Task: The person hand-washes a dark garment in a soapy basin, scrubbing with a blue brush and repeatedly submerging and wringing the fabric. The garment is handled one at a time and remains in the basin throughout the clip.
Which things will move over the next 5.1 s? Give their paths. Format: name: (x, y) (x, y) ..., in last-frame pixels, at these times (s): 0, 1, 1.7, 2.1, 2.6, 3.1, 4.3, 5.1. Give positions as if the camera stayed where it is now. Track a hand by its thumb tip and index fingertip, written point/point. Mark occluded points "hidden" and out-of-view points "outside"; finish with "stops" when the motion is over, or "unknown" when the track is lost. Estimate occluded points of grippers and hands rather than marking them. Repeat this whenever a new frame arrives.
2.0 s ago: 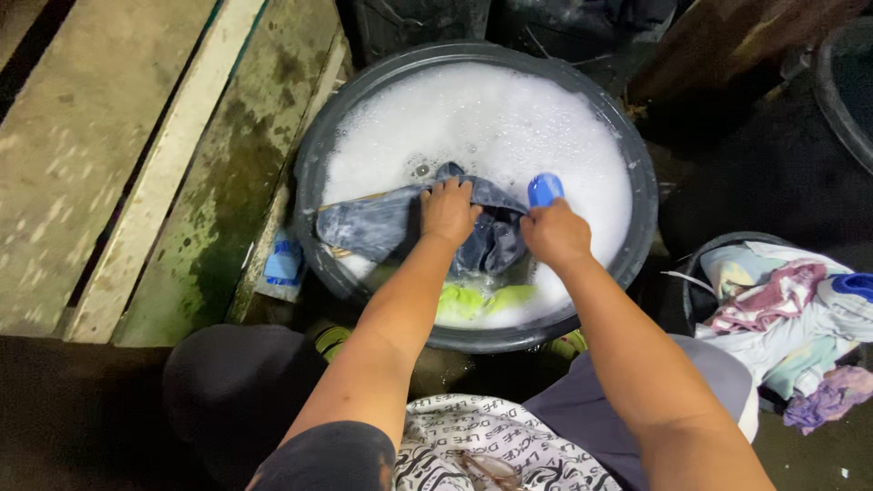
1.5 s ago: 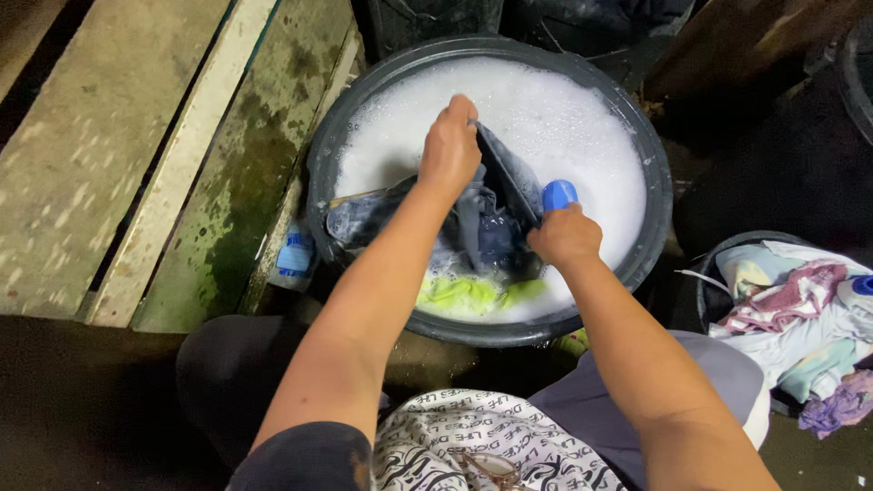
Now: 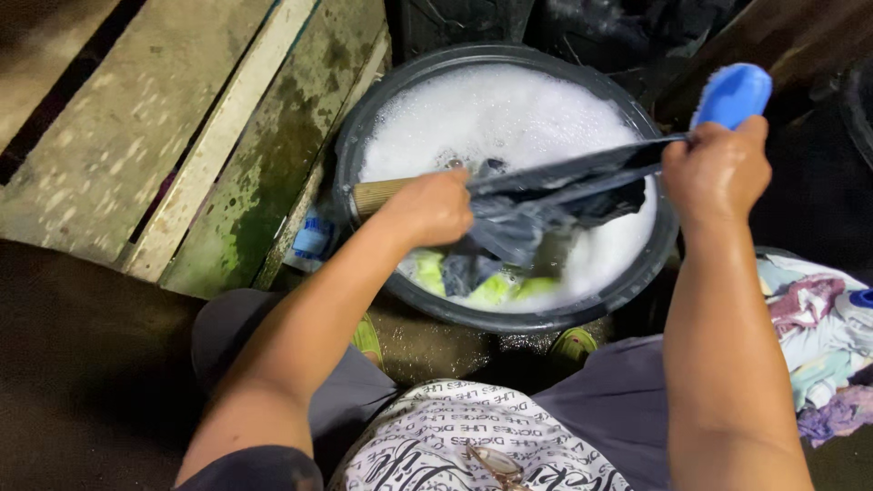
dark blue denim garment: (532, 205) (500, 230) (472, 243) (468, 246) (466, 242) (467, 243) (501, 239) (464, 233)
blue scrub brush: (730, 102) (395, 210) (489, 196) (473, 203) (483, 198) (484, 198) (411, 192) (490, 203)
left hand: (461, 212)/(451, 216) (394, 238)/(385, 232) (394, 235)/(383, 232) (392, 236)/(384, 235) (393, 236)/(383, 235) (393, 230)/(384, 228) (392, 226)/(388, 227) (390, 223)/(384, 220)
right hand: (682, 146)/(695, 143) (398, 221)/(399, 200) (475, 203)/(480, 192) (464, 213)/(466, 203) (472, 203)/(474, 194) (470, 202)/(476, 193) (417, 206)/(420, 194) (475, 206)/(480, 198)

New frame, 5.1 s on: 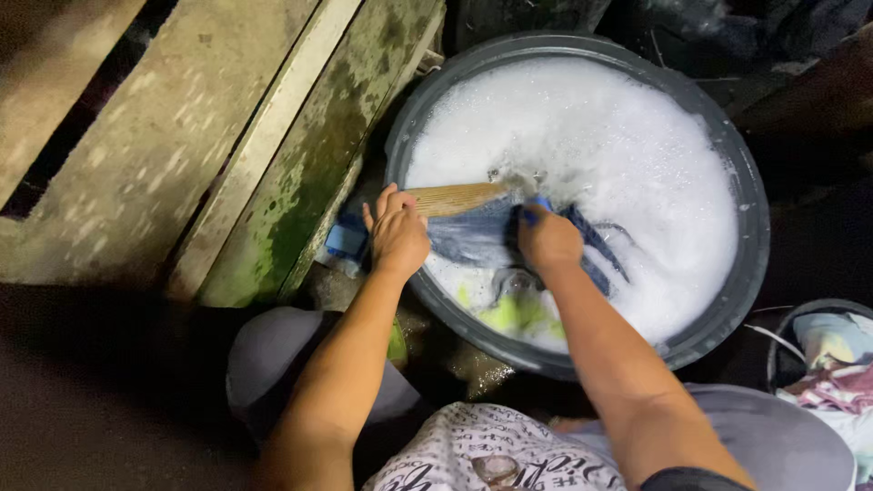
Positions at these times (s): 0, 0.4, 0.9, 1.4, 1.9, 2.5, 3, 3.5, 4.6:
dark blue denim garment: (502, 239) (499, 236) (503, 238) (503, 239) (503, 241) (510, 247) (526, 254) (538, 250) (501, 257)
blue scrub brush: (535, 210) (527, 213) (539, 194) (533, 194) (534, 201) (542, 176) (600, 192) (595, 152) (490, 189)
left hand: (422, 220)/(416, 216) (417, 223)/(415, 220) (419, 223)/(415, 216) (421, 222)/(417, 219) (422, 224)/(418, 220) (449, 237)/(443, 231) (459, 272)/(459, 272) (502, 225)/(492, 221) (441, 221)/(441, 222)
right hand: (518, 212)/(524, 202) (514, 221)/(516, 208) (524, 198)/(530, 188) (515, 195)/(520, 185) (517, 207)/(516, 193) (532, 185)/(532, 174) (566, 217)/(583, 214) (570, 202)/(589, 195) (484, 189)/(498, 180)

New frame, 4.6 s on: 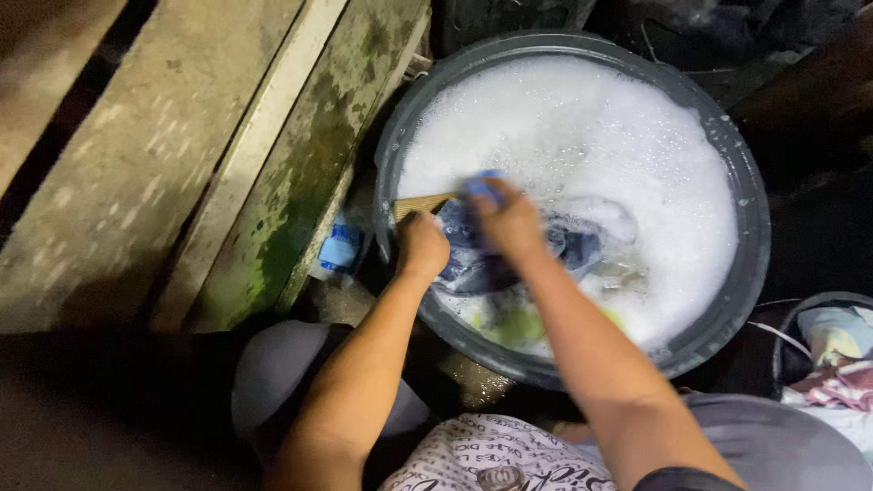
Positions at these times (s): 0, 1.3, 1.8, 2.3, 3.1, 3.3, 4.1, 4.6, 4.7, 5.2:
dark blue denim garment: (498, 259) (507, 254) (517, 248) (528, 245) (491, 251) (527, 238) (525, 238) (519, 232) stops
blue scrub brush: (483, 191) (623, 202) (653, 177) (677, 152) (504, 186) (443, 199) (434, 210) (436, 217) (449, 217) (456, 212)
left hand: (435, 225)/(435, 226) (490, 217)/(502, 212) (496, 217)/(504, 211) (469, 254)/(455, 244) (431, 240)/(423, 246) (426, 242)/(420, 247) (423, 240)/(419, 243) stops
right hand: (477, 192)/(491, 181) (590, 223)/(603, 217) (624, 198)/(637, 186) (646, 179)/(670, 169) (488, 196)/(491, 181) (444, 216)/(441, 199) (431, 216)/(429, 204) (439, 225)/(440, 208) (444, 228)/(443, 212) (451, 226)/(453, 207)

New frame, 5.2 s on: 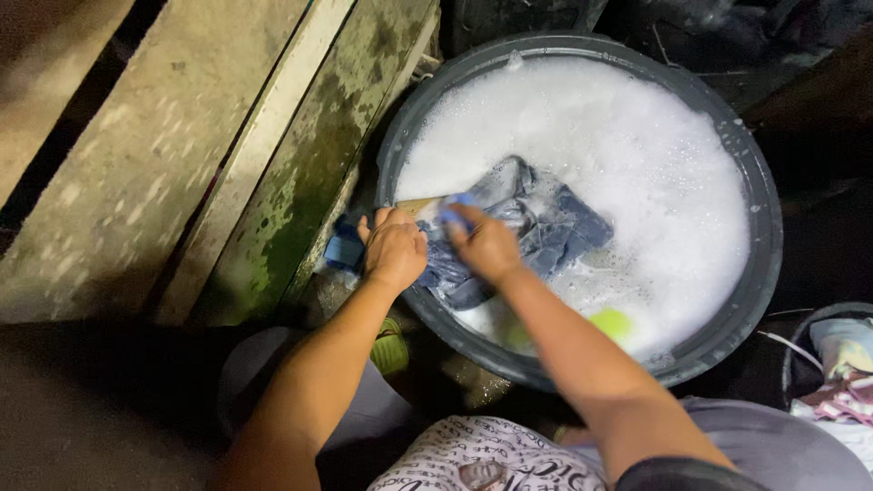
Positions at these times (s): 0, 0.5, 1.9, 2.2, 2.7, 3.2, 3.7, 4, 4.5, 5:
dark blue denim garment: (521, 232) (482, 221) (523, 230) (497, 244) (494, 242) (490, 241) (484, 243) (498, 246) stops
blue scrub brush: (457, 211) (568, 204) (440, 225) (527, 192) (518, 191) (508, 202) (485, 209) (526, 187) (580, 235) (584, 219)
left hand: (421, 235)/(416, 242) (516, 267)/(509, 251) (419, 240)/(411, 245) (421, 242)/(411, 246) (424, 243)/(413, 248) (423, 245)/(414, 249) (423, 245)/(413, 248) (422, 245)/(414, 248) (502, 214)/(501, 195) (499, 212)/(491, 210)
right hand: (452, 225)/(454, 206) (564, 187)/(568, 170) (441, 241)/(440, 223) (511, 201)/(515, 191) (502, 202)/(501, 190) (501, 207)/(504, 204) (477, 213)/(478, 211) (514, 199)/(518, 187) (578, 220)/(581, 206) (576, 211)/(582, 199)

